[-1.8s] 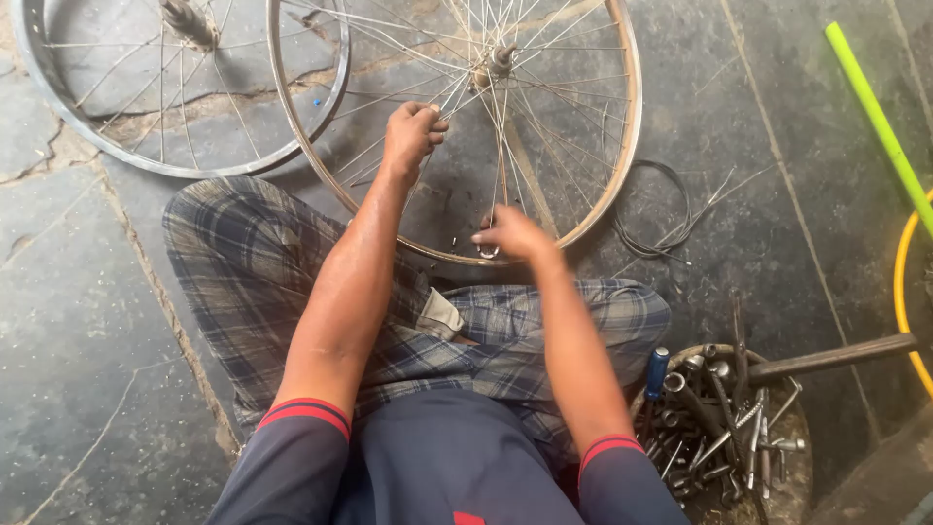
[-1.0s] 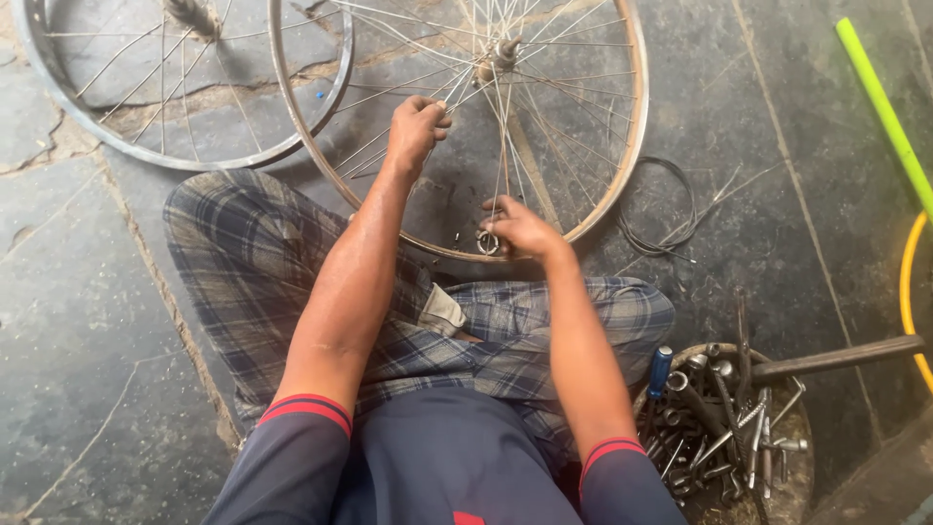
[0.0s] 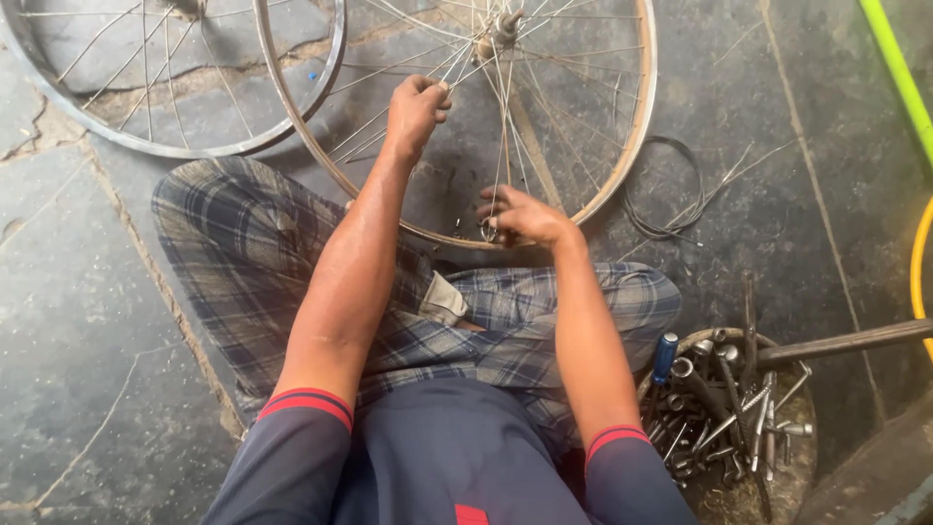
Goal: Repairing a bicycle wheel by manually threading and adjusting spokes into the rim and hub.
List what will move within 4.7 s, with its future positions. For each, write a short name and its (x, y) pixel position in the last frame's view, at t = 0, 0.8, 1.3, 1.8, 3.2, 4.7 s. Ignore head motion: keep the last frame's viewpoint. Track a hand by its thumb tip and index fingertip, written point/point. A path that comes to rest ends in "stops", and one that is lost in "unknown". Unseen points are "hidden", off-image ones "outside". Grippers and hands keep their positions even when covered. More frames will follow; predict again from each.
large rusty spoked bicycle wheel: (484, 45) (484, 44) (482, 46) (484, 46) (492, 72) (508, 70)
left hand: (443, 84)/(444, 88) (444, 86)/(443, 92) (445, 88)/(442, 92) (445, 89)/(442, 92) (474, 232)/(469, 236) (519, 226)/(510, 224)
right hand: (493, 221)/(482, 196) (489, 216)/(484, 191) (473, 216)/(482, 196) (491, 226)/(479, 204) (487, 242)/(485, 226) (506, 259)/(503, 256)

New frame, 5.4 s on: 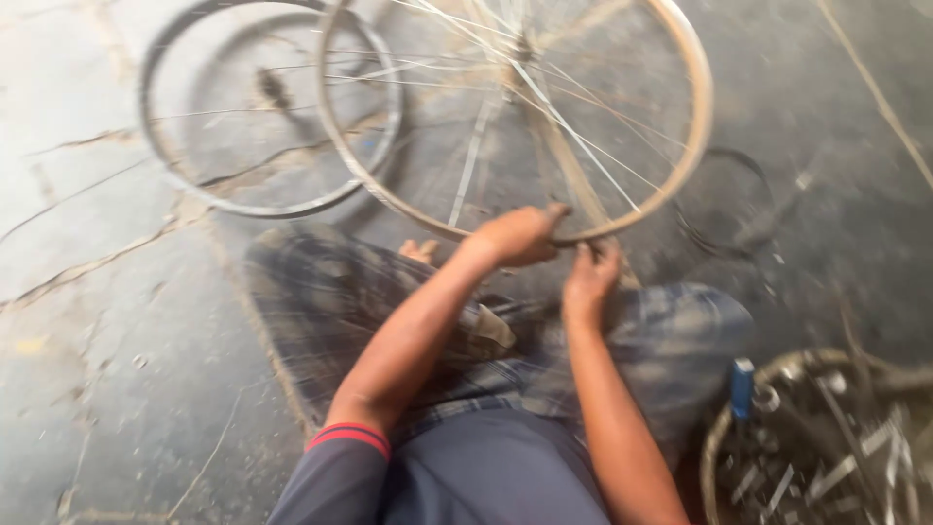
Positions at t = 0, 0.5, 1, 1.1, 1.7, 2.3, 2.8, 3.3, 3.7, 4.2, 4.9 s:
large rusty spoked bicycle wheel: (518, 70) (517, 84) (503, 91) (503, 93) (509, 86) (504, 85) (497, 90) stops
left hand: (552, 254)/(568, 208) (557, 252)/(588, 225) (555, 255)/(587, 220) (554, 258)/(586, 223) (550, 261)/(577, 227) (534, 268)/(561, 224) (528, 269)/(554, 216) stops
right hand: (585, 245)/(589, 237) (581, 251)/(589, 247) (584, 252)/(587, 252) (580, 252)/(580, 252) (579, 255)/(585, 254) (567, 266)/(571, 261) (562, 267)/(569, 265) (562, 263)/(559, 263) stops

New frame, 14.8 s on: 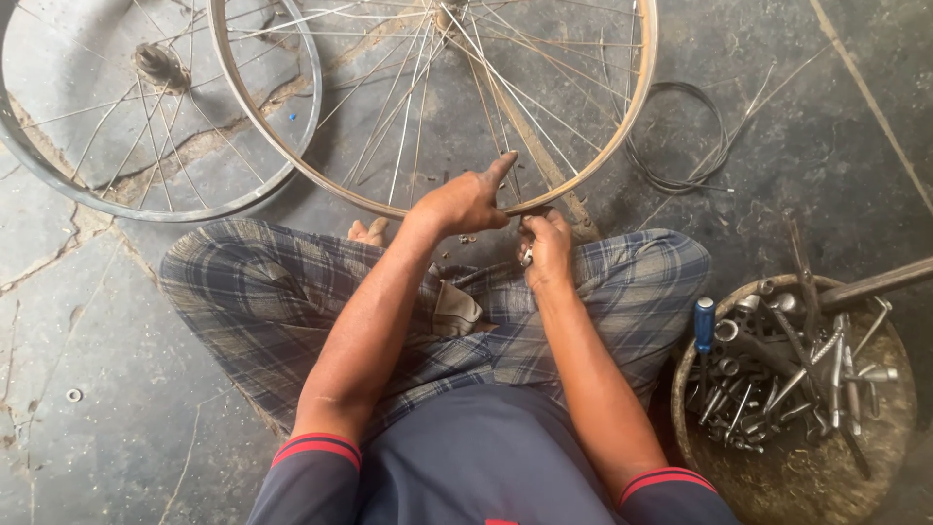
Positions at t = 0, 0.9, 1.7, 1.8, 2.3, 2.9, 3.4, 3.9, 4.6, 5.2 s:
large rusty spoked bicycle wheel: (443, 19) (438, 22) (441, 27) (441, 23) (441, 25) (443, 25) (446, 24) (450, 26) (450, 38) (461, 34)
round metal spoke wrench: (526, 255) (524, 256) (523, 258) (522, 256) (523, 257) (532, 252) (531, 256) (520, 278) (540, 190) (534, 189)
left hand: (501, 220)/(508, 146) (499, 221)/(509, 153) (508, 225)/(514, 154) (510, 225)/(515, 153) (506, 225)/(512, 154) (504, 222)/(513, 170) (487, 166)/(484, 109) (483, 167)/(469, 125) (504, 160)/(456, 98) (477, 148)/(461, 114)
right hand: (528, 218)/(530, 216) (533, 211)/(530, 212) (529, 214)/(526, 209) (535, 213)/(526, 213) (530, 214)/(524, 216) (540, 215)/(543, 215) (539, 201)/(531, 214) (509, 225)/(497, 240) (543, 175)/(546, 169) (529, 180)/(528, 173)

